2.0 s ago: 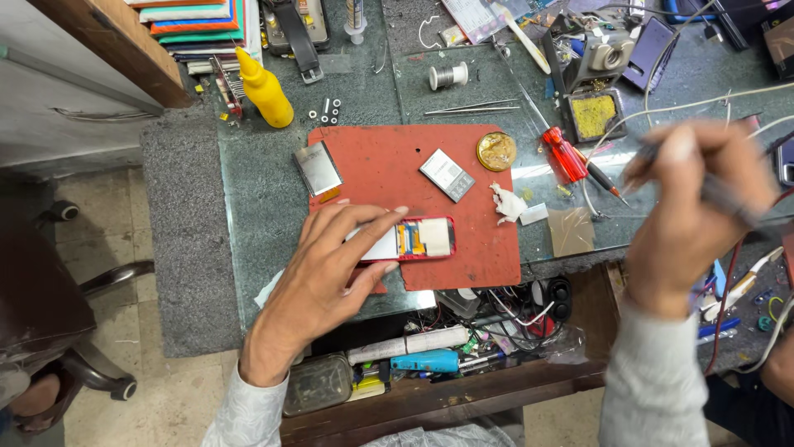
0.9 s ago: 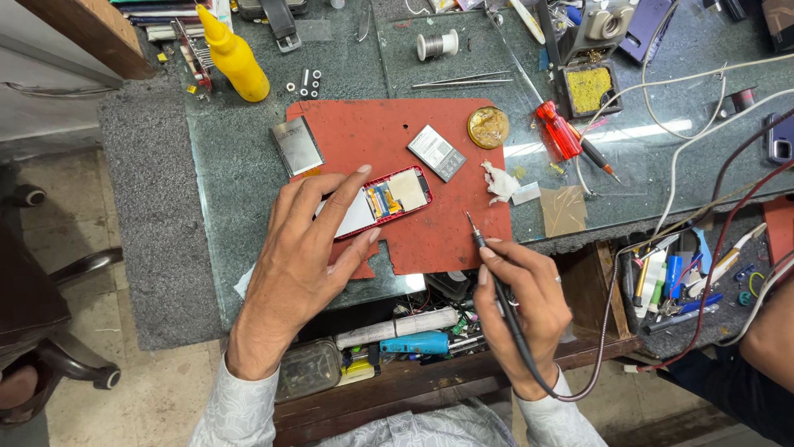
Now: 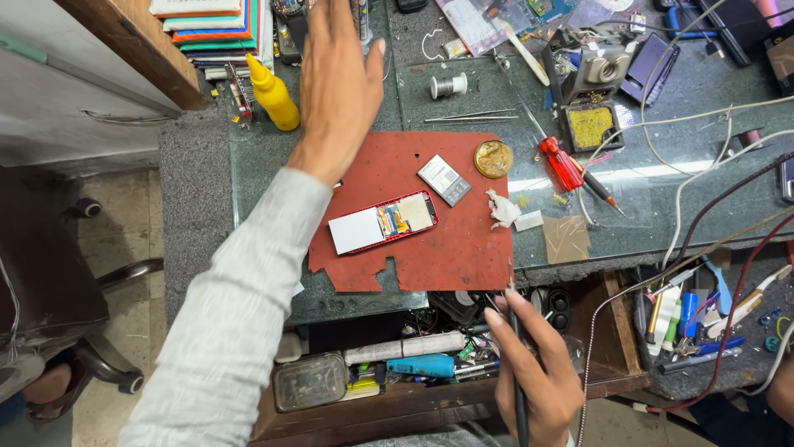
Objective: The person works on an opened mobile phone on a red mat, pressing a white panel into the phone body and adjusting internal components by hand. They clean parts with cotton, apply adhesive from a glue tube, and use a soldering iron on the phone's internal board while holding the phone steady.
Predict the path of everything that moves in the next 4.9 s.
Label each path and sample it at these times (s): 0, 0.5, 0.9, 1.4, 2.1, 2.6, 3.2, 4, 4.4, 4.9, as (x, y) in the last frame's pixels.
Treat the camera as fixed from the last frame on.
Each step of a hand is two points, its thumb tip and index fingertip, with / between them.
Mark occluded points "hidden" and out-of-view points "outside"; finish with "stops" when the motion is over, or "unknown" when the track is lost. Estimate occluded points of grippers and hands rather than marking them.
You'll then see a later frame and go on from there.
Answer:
black soldering iron: (517, 360) (571, 343) (479, 315) (468, 318) (534, 330) (573, 325) (548, 334) (562, 365) (541, 367) (522, 353)
blue-labelled paste syringe: (365, 22) (403, 128) (410, 321) (420, 331) (419, 263) (461, 314) (456, 304) (476, 323) (473, 321) (466, 315)
syringe needle tip: hidden (451, 70) (467, 268) (425, 263) (399, 239) (431, 322) (435, 256) (499, 275) (492, 276) (480, 267)
left hand: (378, 43)/outside (398, 146)/(384, 121) (422, 330)/(405, 302) (443, 444)/(445, 363) (481, 356)/(478, 274) (514, 394)/(519, 325) (459, 274)/(491, 280) (487, 306)/(521, 343) (487, 310)/(532, 318) (485, 309)/(513, 320)
right hand: (507, 334)/(494, 310) (548, 310)/(537, 290) (448, 329)/(431, 283) (417, 304)/(417, 289) (519, 309)/(514, 280) (591, 263)/(548, 269) (562, 312)/(531, 285) (498, 325)/(532, 339) (478, 375)/(508, 342) (503, 407)/(490, 323)

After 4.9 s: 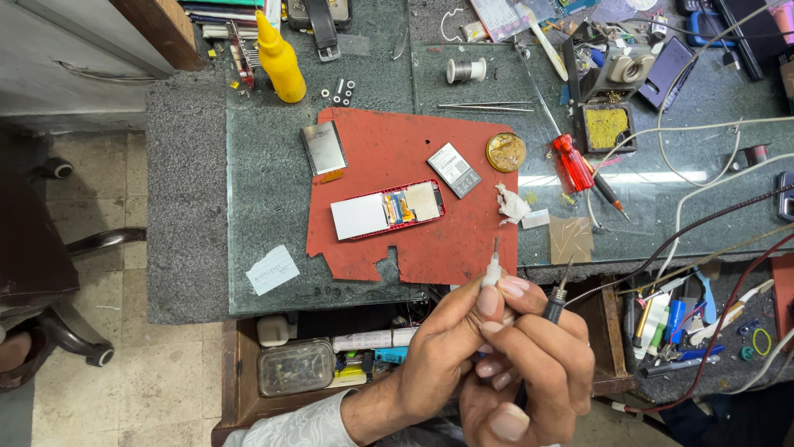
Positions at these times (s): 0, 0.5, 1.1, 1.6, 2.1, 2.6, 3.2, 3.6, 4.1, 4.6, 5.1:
black soldering iron: (537, 348) (518, 336) (530, 314) (516, 304) (513, 305) (509, 298) (511, 299) (510, 300) (603, 258) (739, 125) (676, 89)
blue-labelled paste syringe: (488, 305) (478, 287) (515, 278) (505, 274) (505, 276) (501, 278) (502, 276) (501, 274) (510, 290) (442, 288) (408, 288)
syringe needle tip: (495, 257) (477, 245) (519, 241) (508, 234) (507, 239) (503, 238) (501, 236) (500, 235) (505, 241) (460, 247) (454, 260)
left hand: (494, 300)/(522, 313) (481, 291)/(513, 285) (519, 267)/(546, 267) (499, 254)/(529, 266) (505, 270)/(543, 272) (506, 273)/(533, 272) (505, 268)/(535, 266) (506, 264)/(535, 264) (507, 252)/(523, 293) (451, 294)/(464, 256) (428, 299)/(426, 254)
right hand: (518, 402)/(503, 315) (504, 379)/(490, 295) (504, 317)/(516, 268) (506, 296)/(502, 268) (511, 291)/(502, 270) (509, 285)/(497, 269) (511, 277)/(500, 271) (508, 274)/(499, 269) (659, 292)/(624, 279) (739, 70)/(736, 111) (653, 73)/(689, 70)

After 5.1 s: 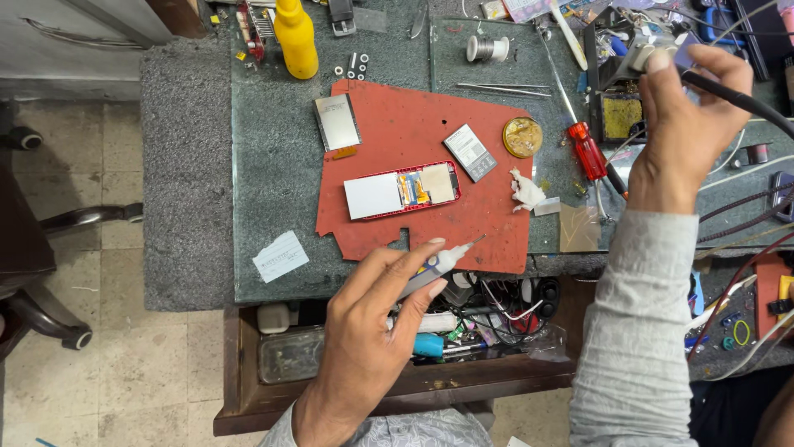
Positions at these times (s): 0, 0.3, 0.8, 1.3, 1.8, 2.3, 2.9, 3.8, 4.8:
black soldering iron: (689, 78) (666, 65) stops
blue-labelled paste syringe: (419, 274) (414, 273) (423, 294) (419, 304) (429, 311) (396, 305) (414, 310) (373, 306) (373, 286)
syringe needle tip: (466, 247) (460, 249) (467, 275) (465, 286) (457, 286) (472, 256) (500, 242) (531, 216) (501, 215)
left hand: (439, 286)/(439, 240) (430, 286)/(428, 241) (440, 314)/(436, 270) (436, 317)/(419, 292) (424, 318)/(434, 314) (430, 301)/(425, 291) (422, 314)/(432, 295) (385, 303)/(397, 277) (374, 292)/(386, 271)
right hand: (665, 61)/(701, 59) (615, 174)/(607, 179) (470, 276)/(472, 269) (464, 285)/(465, 280) (461, 284)/(457, 281) (481, 254)/(475, 252) (507, 245)/(496, 238) (549, 216)/(527, 213) (510, 205)/(508, 209)

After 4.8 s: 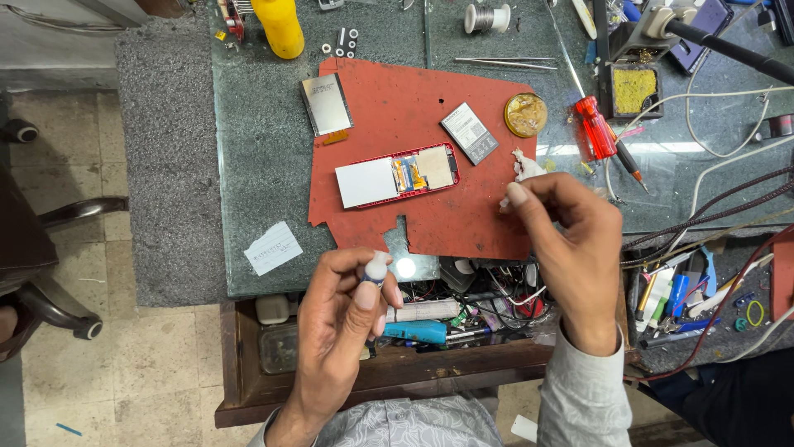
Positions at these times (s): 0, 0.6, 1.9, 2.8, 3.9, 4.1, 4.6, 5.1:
blue-labelled paste syringe: (371, 281) (398, 248) (438, 314) (441, 319) (475, 295) (477, 303) stops
left hand: (371, 287)/(384, 264) (371, 238)/(418, 220) (432, 324)/(461, 320) (430, 332)/(458, 340) (463, 389)/(491, 322) (454, 394)/(489, 341) (477, 394)/(483, 337) (483, 394)/(481, 349)
right hand: (515, 192)/(512, 196) (403, 339)/(407, 288) (432, 340)/(417, 336) (419, 345)/(417, 351) (436, 363)/(452, 337) stops

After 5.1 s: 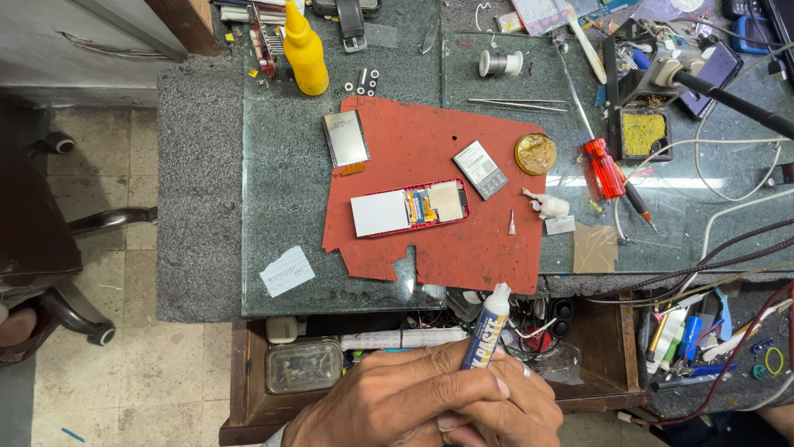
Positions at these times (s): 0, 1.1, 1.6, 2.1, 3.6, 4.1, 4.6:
blue-labelled paste syringe: (486, 335) (481, 324) (481, 310) (457, 323) (331, 281) (332, 280) (324, 287)
clear plastic packet with red ASK label: (550, 12) (550, 12) (550, 12) (550, 12) (550, 12) outside outside
left hand: (488, 428)/(487, 382) (467, 410)/(486, 354) (463, 398)/(479, 349) (451, 334)/(470, 303) (340, 284)/(334, 253) (341, 285)/(336, 254) (338, 290)/(334, 260)
right hand: (444, 394)/(460, 369) (446, 391)/(462, 366) (439, 381)/(453, 359) (454, 360)/(445, 352) unknown

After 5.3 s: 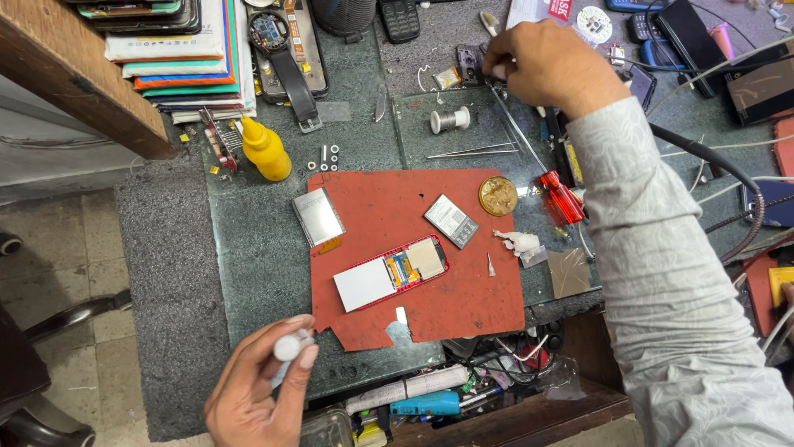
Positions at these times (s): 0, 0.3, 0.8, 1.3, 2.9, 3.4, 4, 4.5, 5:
blue-labelled paste syringe: (289, 350) (218, 329) (199, 331) (222, 320) hidden (186, 300) (189, 311) (212, 320) (242, 318)
left hand: (307, 347)/(297, 322) (234, 337)/(216, 317) (230, 340)/(212, 315) (241, 330)/(216, 306) unknown
right hand: (505, 72)/(491, 71) (500, 86)/(464, 80) (499, 100)/(462, 91) (448, 100)/(419, 79) (437, 370)/(445, 355) (476, 354)/(488, 353) (499, 334)/(511, 324) (500, 330)/(512, 318) (531, 315)/(541, 305)

